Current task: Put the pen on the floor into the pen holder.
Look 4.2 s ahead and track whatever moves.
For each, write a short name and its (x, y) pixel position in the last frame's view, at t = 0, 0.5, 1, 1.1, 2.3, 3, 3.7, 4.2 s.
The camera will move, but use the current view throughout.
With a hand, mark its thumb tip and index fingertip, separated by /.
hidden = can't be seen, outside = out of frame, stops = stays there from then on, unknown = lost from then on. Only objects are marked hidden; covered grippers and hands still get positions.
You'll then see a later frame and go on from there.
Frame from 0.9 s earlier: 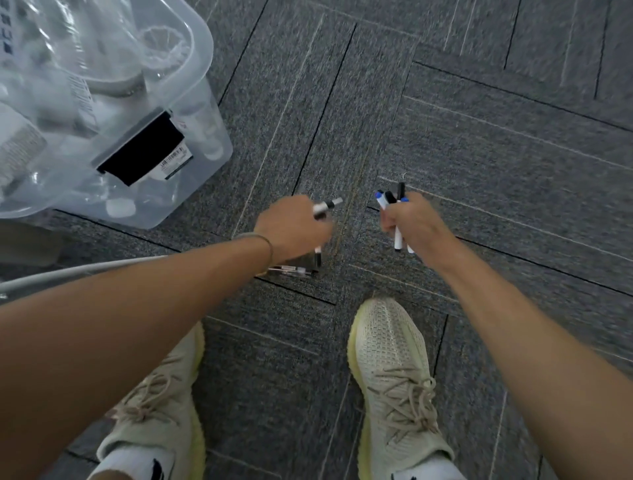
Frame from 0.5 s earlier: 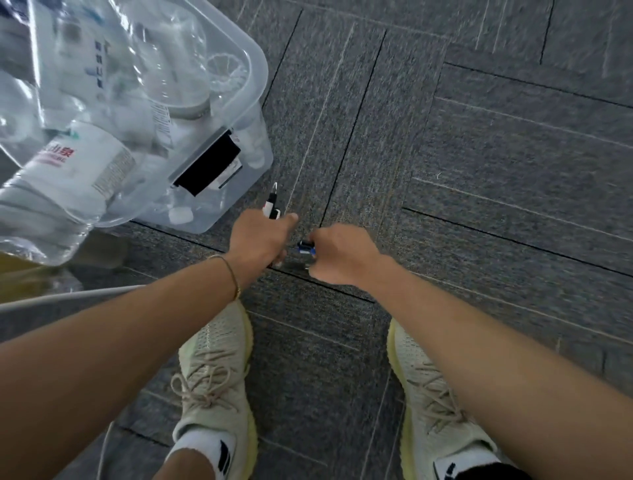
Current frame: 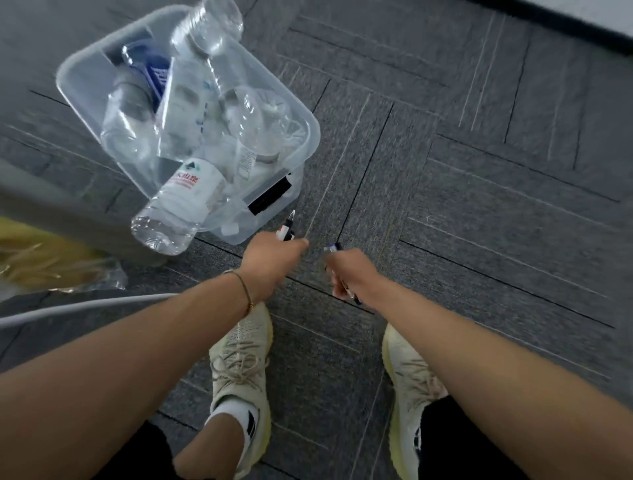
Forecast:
bunch of black and white pens: (285, 232) (89, 196) hidden hidden hidden hidden hidden hidden
bunch of blue and black capped pens: (340, 265) (264, 220) hidden hidden hidden hidden hidden hidden
left hand: (307, 238)/(290, 252) (111, 239)/(72, 275) unknown
right hand: (330, 265)/(332, 273) (120, 201)/(158, 262) unknown

